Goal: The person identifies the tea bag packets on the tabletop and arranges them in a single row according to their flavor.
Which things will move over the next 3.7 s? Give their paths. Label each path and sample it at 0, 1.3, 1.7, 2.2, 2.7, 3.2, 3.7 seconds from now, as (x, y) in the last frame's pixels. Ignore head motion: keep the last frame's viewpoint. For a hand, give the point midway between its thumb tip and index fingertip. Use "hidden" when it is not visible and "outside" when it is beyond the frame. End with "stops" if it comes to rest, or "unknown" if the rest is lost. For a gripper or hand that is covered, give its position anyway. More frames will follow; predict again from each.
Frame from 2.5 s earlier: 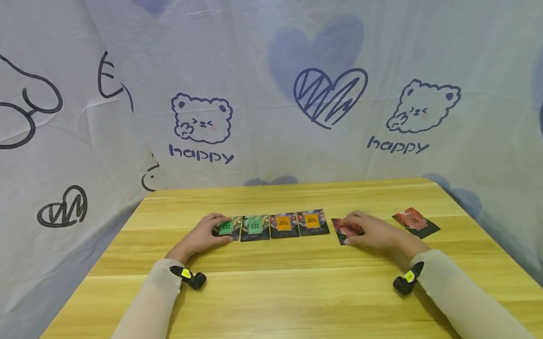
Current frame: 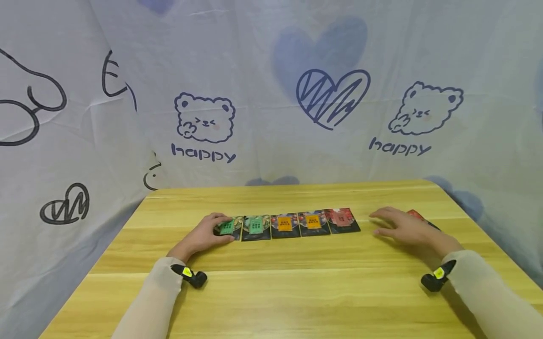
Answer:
red and black tea bag packet: (419, 222) (414, 225) (410, 225) (401, 223) (387, 222) (376, 220) hidden
right hand: (364, 220) (394, 221) (392, 222) (384, 219) (371, 217) (360, 216) unknown

